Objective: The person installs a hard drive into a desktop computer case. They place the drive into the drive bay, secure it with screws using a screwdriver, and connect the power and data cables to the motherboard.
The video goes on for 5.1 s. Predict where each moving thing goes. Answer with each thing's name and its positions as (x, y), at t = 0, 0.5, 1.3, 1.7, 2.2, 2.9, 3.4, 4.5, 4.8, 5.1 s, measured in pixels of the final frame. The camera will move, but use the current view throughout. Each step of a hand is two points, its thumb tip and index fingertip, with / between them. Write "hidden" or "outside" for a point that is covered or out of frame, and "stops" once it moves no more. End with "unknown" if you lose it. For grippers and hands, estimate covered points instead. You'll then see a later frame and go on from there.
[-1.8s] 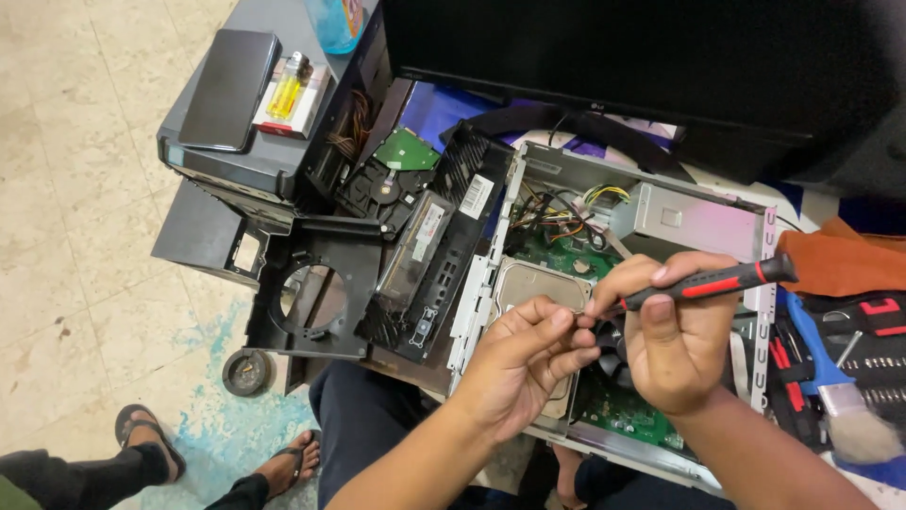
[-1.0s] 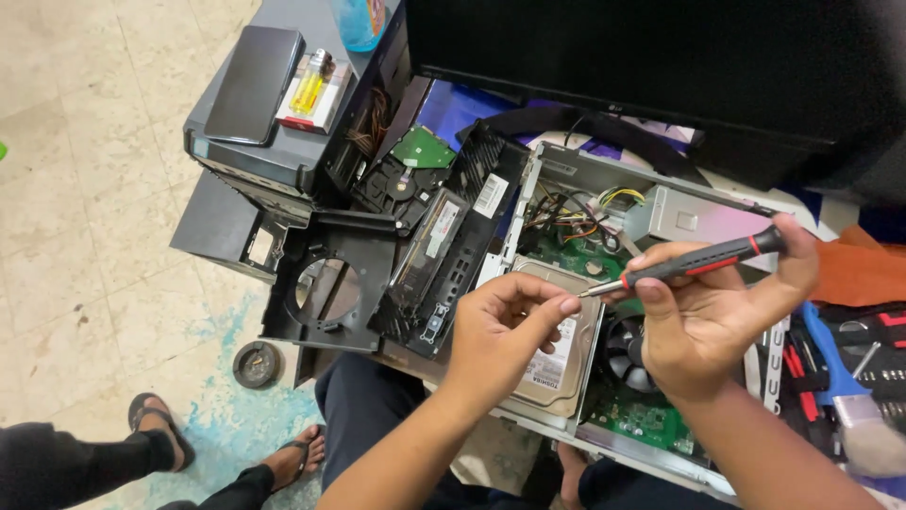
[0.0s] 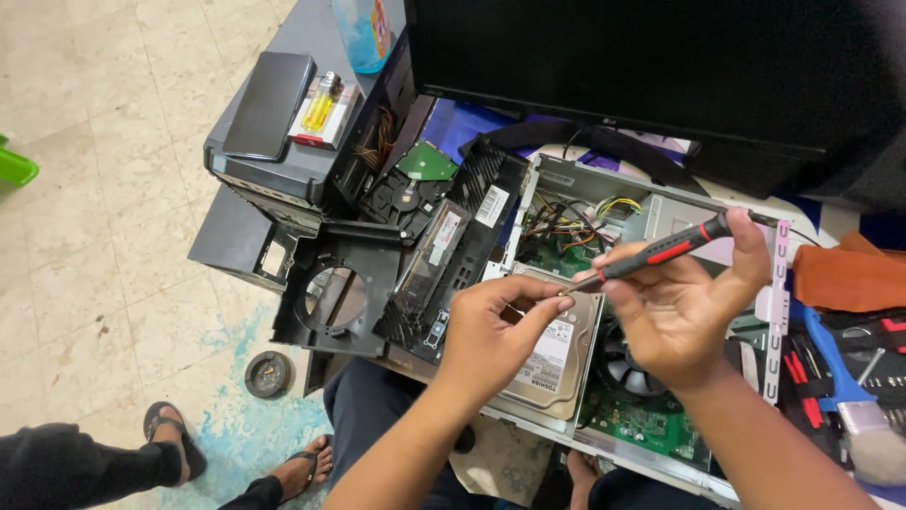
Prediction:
black and red screwdriver: (651, 255) (645, 263) (666, 268) (671, 275) (680, 236) (597, 194) (599, 193) (559, 224) (548, 245) (545, 236)
small metal screw: (562, 292) (564, 316) (579, 323) (578, 315) (599, 275) (555, 222) hidden hidden hidden hidden
left hand: (567, 300)/(565, 295) (568, 326)/(563, 315) (580, 333)/(572, 327) (577, 329)/(570, 323) (557, 350)/(547, 310) (554, 229)/(558, 208) (556, 230)/(562, 209) (533, 265)/(540, 256) (530, 271)/(535, 265) (529, 274)/(534, 269)
right hand: (605, 289)/(718, 219) (575, 321)/(706, 214) (587, 330)/(755, 225) (582, 326)/(754, 242) (603, 281)/(760, 192) (564, 238)/(648, 143) (593, 224)/(633, 170) (566, 247)/(577, 200) (558, 268)/(559, 231) (550, 272)/(556, 216)

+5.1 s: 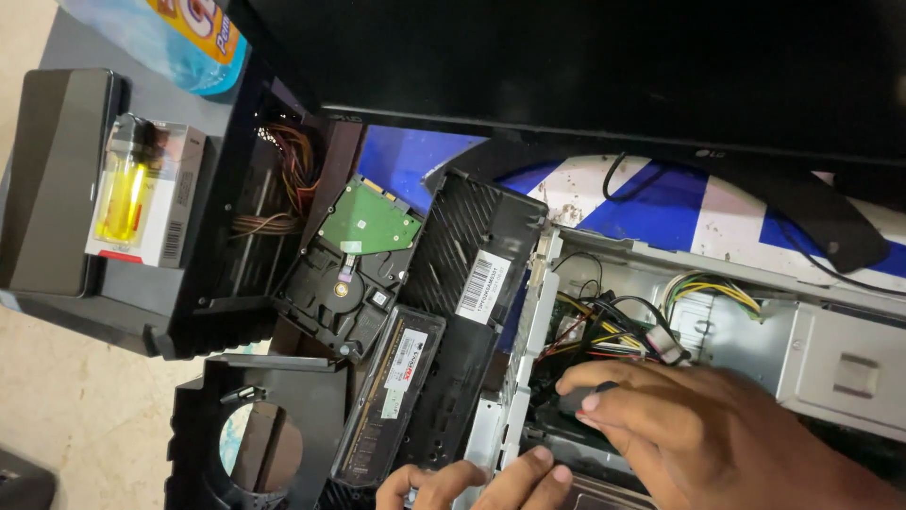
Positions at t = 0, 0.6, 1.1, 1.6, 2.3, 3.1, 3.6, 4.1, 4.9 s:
black and red screwdriver: (583, 401) hidden hidden hidden hidden hidden hidden (591, 416) (623, 444)
left hand: (555, 471)/(564, 462) (565, 499)/(573, 464) outside/(587, 508) outside outside outside outside outside outside
right hand: (592, 450)/(605, 397) (600, 449)/(590, 428) (585, 456)/(586, 431) (580, 430)/(577, 395) (564, 437)/(587, 400) (563, 436)/(591, 398) (551, 474)/(529, 429) (584, 429)/(585, 417) (611, 458)/(618, 451)

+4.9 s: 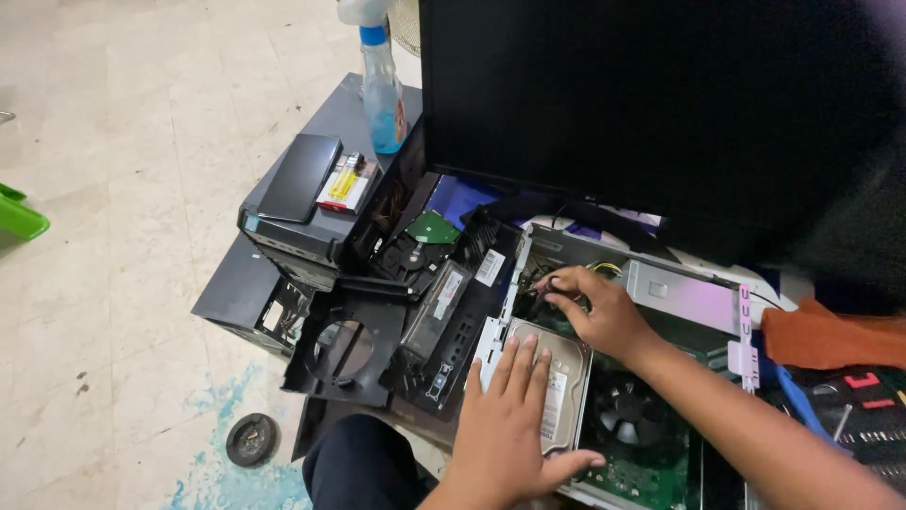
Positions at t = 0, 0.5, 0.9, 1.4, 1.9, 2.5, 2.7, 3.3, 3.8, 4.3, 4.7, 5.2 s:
black and red screwdriver: (552, 289) (535, 290) (539, 288) (546, 287) (542, 290) (551, 304) (538, 297) (538, 298) (542, 301) (541, 294) (532, 297) hidden
left hand: (600, 455)/(544, 350) (544, 368)/(546, 353) (517, 322)/(525, 316) (530, 322)/(527, 319) (561, 359)/(531, 313) (557, 365)/(530, 316) (544, 364)/(524, 316) (529, 372)/(511, 317) (530, 371)/(511, 307) (532, 372)/(508, 306) (540, 367)/(506, 302) (544, 369)/(507, 301)
right hand: (548, 301)/(550, 291) (544, 305)/(538, 287) (556, 305)/(543, 287) (550, 297)/(554, 292) (541, 300)/(545, 292) (534, 309)/(562, 307) (539, 305)/(543, 297) (528, 306)/(538, 300) stops

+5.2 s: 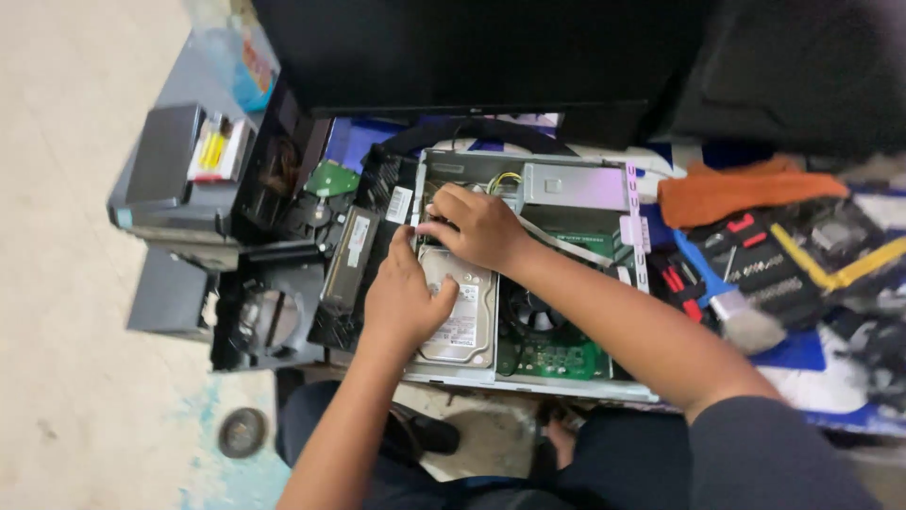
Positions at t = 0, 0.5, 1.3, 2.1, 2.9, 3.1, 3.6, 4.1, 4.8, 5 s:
left hand: (452, 281)/(408, 228) (451, 280)/(405, 226) (450, 279)/(409, 227) (447, 283)/(408, 229) (436, 268)/(424, 247) (437, 270)/(424, 247) (432, 272)/(426, 252) (423, 278)/(408, 248) stops

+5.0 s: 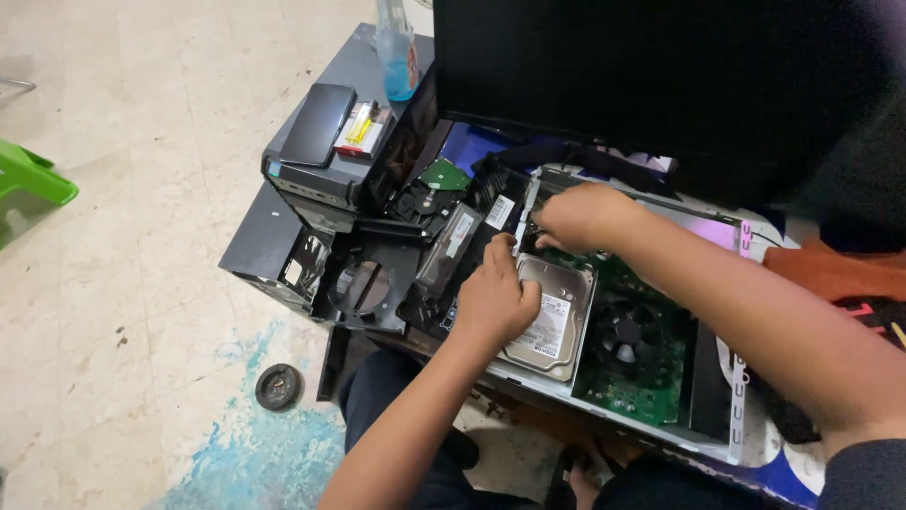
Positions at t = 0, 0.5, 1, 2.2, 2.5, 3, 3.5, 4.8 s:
left hand: (527, 287)/(514, 247) (528, 286)/(513, 244) (532, 287)/(521, 244) (538, 282)/(522, 257) (555, 248)/(544, 253) (536, 243)/(538, 254) (535, 244)/(540, 252) (371, 116)/(336, 106)
right hand: (543, 245)/(558, 231) (541, 247)/(554, 235) (539, 245)/(545, 232) (555, 224)/(544, 218) (564, 231)/(551, 228) (546, 228)/(555, 226) (542, 216)/(559, 219) (538, 228)/(544, 226)

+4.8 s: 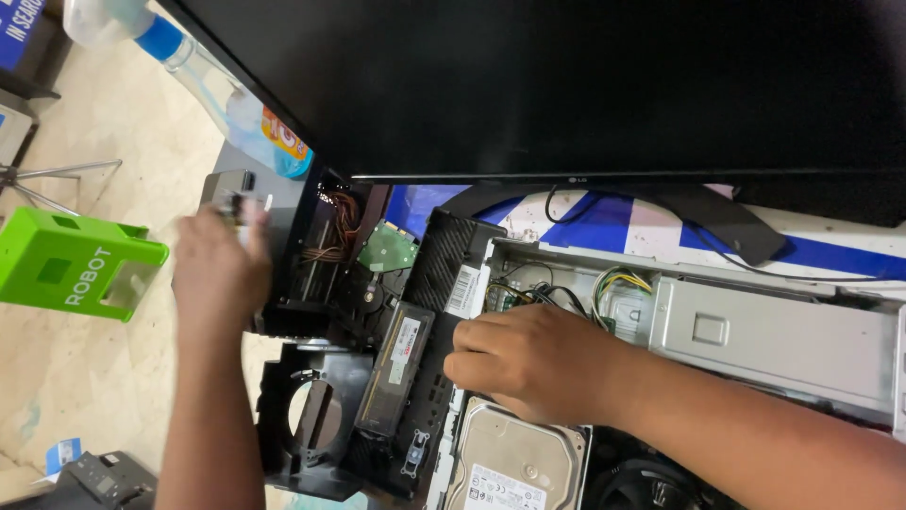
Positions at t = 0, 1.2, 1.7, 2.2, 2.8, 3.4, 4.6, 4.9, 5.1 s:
cigarette pack with yellow lighter: (241, 215) (219, 159) stops
RAM stick in clear plastic package: (395, 368) (395, 368) (395, 368) (395, 368) (401, 357) (217, 231) (232, 234) stops
left hand: (259, 212)/(217, 210) outside/(450, 441) outside/(487, 451) outside/(466, 435) (402, 388)/(374, 378) (193, 238)/(180, 248) (486, 372)/(458, 375) (475, 369)/(483, 363) (490, 365)/(480, 353)
right hand: (471, 367)/(472, 374) (461, 382)/(482, 369) (458, 388)/(482, 375) (465, 380)/(475, 371) (468, 388)/(492, 366) (476, 369)/(456, 358) (505, 358)/(505, 375) (502, 350)/(513, 369) (494, 349)/(518, 370)

